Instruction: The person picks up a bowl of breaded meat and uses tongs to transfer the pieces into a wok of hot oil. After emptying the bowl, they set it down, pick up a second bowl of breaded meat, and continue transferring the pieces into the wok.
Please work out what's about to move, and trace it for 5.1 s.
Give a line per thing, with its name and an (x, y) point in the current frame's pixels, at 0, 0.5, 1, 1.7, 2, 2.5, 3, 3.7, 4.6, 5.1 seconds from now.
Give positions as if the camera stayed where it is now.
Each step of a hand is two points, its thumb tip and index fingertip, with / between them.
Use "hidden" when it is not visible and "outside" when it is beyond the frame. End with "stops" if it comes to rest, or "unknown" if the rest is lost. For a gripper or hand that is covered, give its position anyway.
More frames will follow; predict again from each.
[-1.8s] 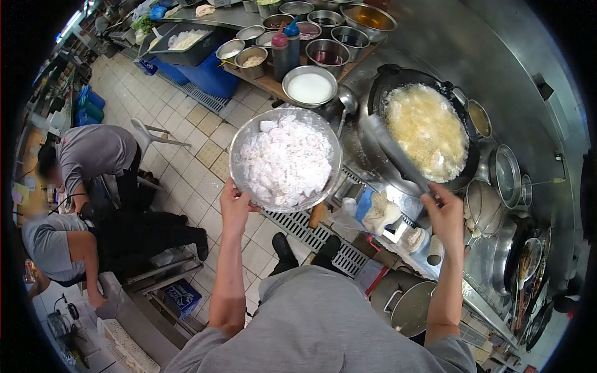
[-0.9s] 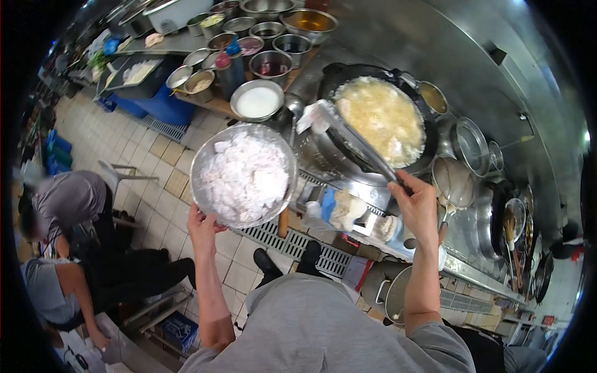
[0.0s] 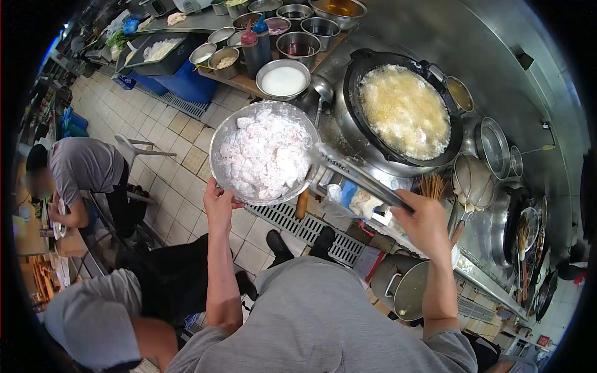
metal tongs: (364, 181) (336, 165) (454, 128) (308, 193) (319, 196) (416, 131) (368, 161) (349, 169) (451, 111) (409, 130)
floured meat piece: hidden (291, 136) (435, 113) hidden hidden hidden hidden hidden hidden hidden
floured meat piece: hidden hidden hidden (268, 178) (272, 174) (383, 109) (384, 108) (384, 108) (384, 108) hidden
floured meat piece: hidden hidden hidden hidden hidden hidden hidden (297, 144) (414, 99) (414, 99)
right hand: (394, 210)/(400, 195) (371, 197)/(375, 179) (461, 154)/(464, 153) (346, 216)/(346, 195) (360, 224)/(360, 206) (438, 160)/(442, 152) (401, 186)/(405, 168) (384, 197)/(388, 180) (459, 142)/(463, 136) (432, 161)/(436, 149)

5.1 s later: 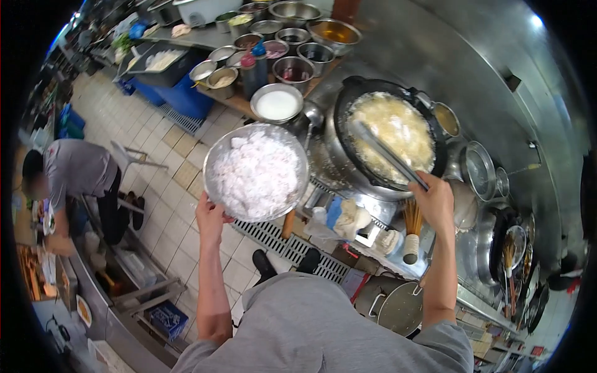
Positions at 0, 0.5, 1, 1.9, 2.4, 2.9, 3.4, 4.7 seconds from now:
metal tongs: (392, 157) (310, 169) (316, 170) (392, 119) (397, 109) (343, 138) (297, 161) (287, 150)
floured meat piece: hidden (278, 154) (282, 154) (349, 102) (367, 90) hidden hidden hidden
floured meat piece: hidden hidden hidden hidden hidden hidden (252, 148) (248, 132)
right hand: (412, 185)/(417, 174) (334, 187)/(340, 182) (340, 189)/(345, 186) (406, 141)/(409, 138) (410, 128)/(412, 128) (371, 162)/(375, 151) (329, 177)/(332, 170) (318, 170)/(322, 163)

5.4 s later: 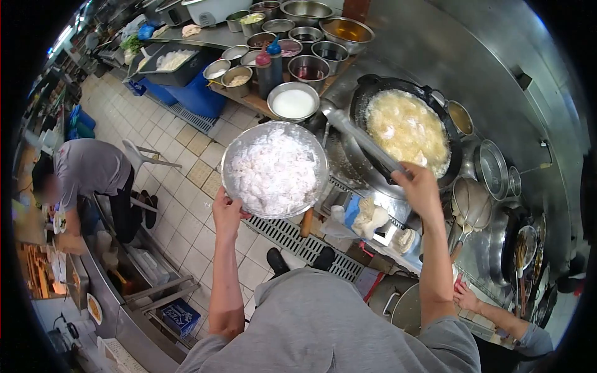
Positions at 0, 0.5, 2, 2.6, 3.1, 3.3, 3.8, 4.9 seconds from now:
metal tongs: (367, 143) (309, 156) (312, 155) (381, 168) (449, 174) (380, 176) (263, 171) (459, 147)
floured meat piece: hidden hidden (279, 141) (342, 125) (426, 163) hidden hidden hidden
right hand: (395, 174)/(398, 165) (333, 177)/(338, 170) (335, 174)/(340, 171) (401, 202)/(406, 191) (455, 205)/(460, 200) (403, 207)/(410, 196) (291, 187)/(297, 182) (465, 172)/(470, 169)

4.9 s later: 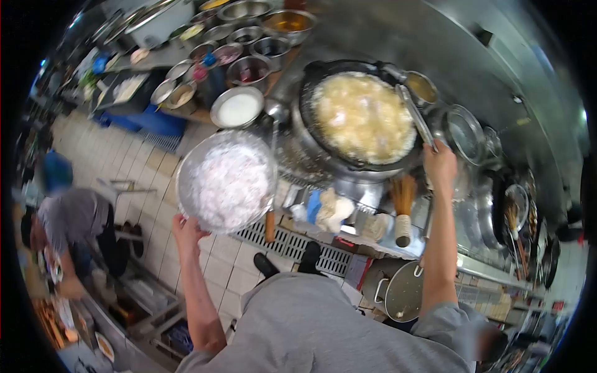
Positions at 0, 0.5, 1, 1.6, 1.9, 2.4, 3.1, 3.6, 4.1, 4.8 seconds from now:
metal tongs: (417, 118) (263, 203) (273, 191) (338, 133) (276, 191) (266, 171) (346, 158) (237, 171) (395, 151) (242, 187)
floured meat piece: hidden hidden (226, 166) (309, 118) hidden hidden hidden hidden hidden hidden
right hand: (428, 144)/(435, 140) (296, 223)/(297, 206) (311, 220)/(315, 204) (357, 160)/(365, 152) (310, 212)/(314, 198) (294, 194)/(301, 182) (369, 192)/(377, 179) (262, 186)/(267, 179) (407, 182)/(414, 175) (272, 202)/(278, 189)

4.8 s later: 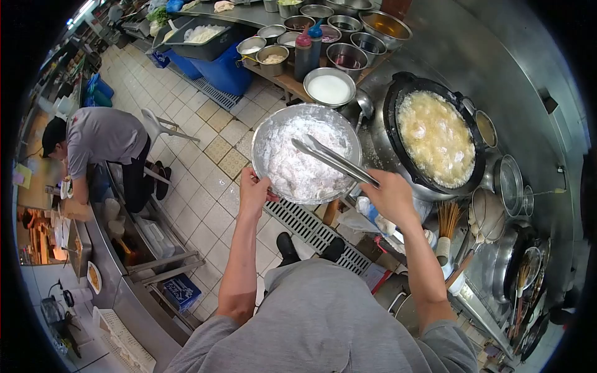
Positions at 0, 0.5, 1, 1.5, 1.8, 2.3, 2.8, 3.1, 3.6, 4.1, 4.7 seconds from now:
steel bowl of floured meat: (306, 154) (304, 154) (307, 154) (304, 153) (308, 153) (309, 153) (302, 153) (277, 152) (288, 148) (246, 174) (201, 206)
metal tongs: (337, 162) (318, 152) (343, 152) (309, 147) (362, 149) (488, 147) (519, 187) (515, 197) (519, 209) (486, 260) (417, 325)
floured meat piece: hidden hidden hidden (275, 138) (318, 119) (474, 119) hidden hidden hidden hidden hidden
left hand: (270, 179)/(261, 173) (269, 180)/(262, 175) (270, 179)/(262, 173) (271, 179)/(263, 172) (271, 178)/(263, 170) (270, 180)/(261, 173) (267, 178)/(265, 171) (248, 174)/(248, 170) (256, 187)/(258, 173) unknown
right hand: (364, 186)/(369, 176) (351, 173)/(353, 165) (372, 178)/(375, 168) (337, 162)/(342, 158) (394, 180)/(399, 165) (498, 171)/(501, 168) (519, 197)/(519, 202) (516, 209)/(515, 209) (521, 221)/(520, 221) unknown

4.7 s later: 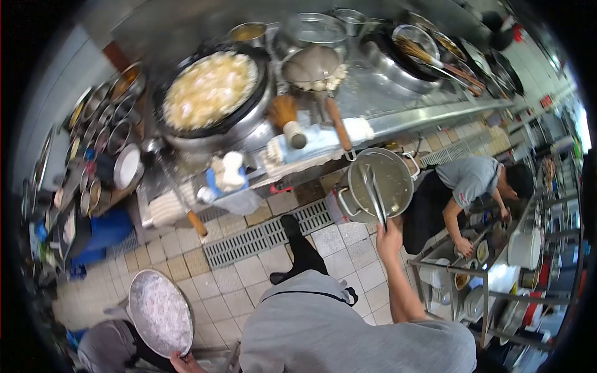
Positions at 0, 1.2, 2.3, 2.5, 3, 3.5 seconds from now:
steel bowl of floured meat: (160, 314) outside outside stops
red gas valve lever: (281, 189) (268, 205) (269, 190) (267, 191) (265, 192) (264, 195)
left hand: (172, 350)/(174, 350) outside (304, 350)/(303, 352) (301, 355)/(298, 357) (282, 358)/(278, 359) (283, 360)/(279, 361)
right hand: (380, 222)/(387, 217) (281, 219)/(287, 213) (275, 201)/(282, 190) (279, 203)/(282, 188) (283, 204)/(285, 196) (282, 210)/(280, 192)

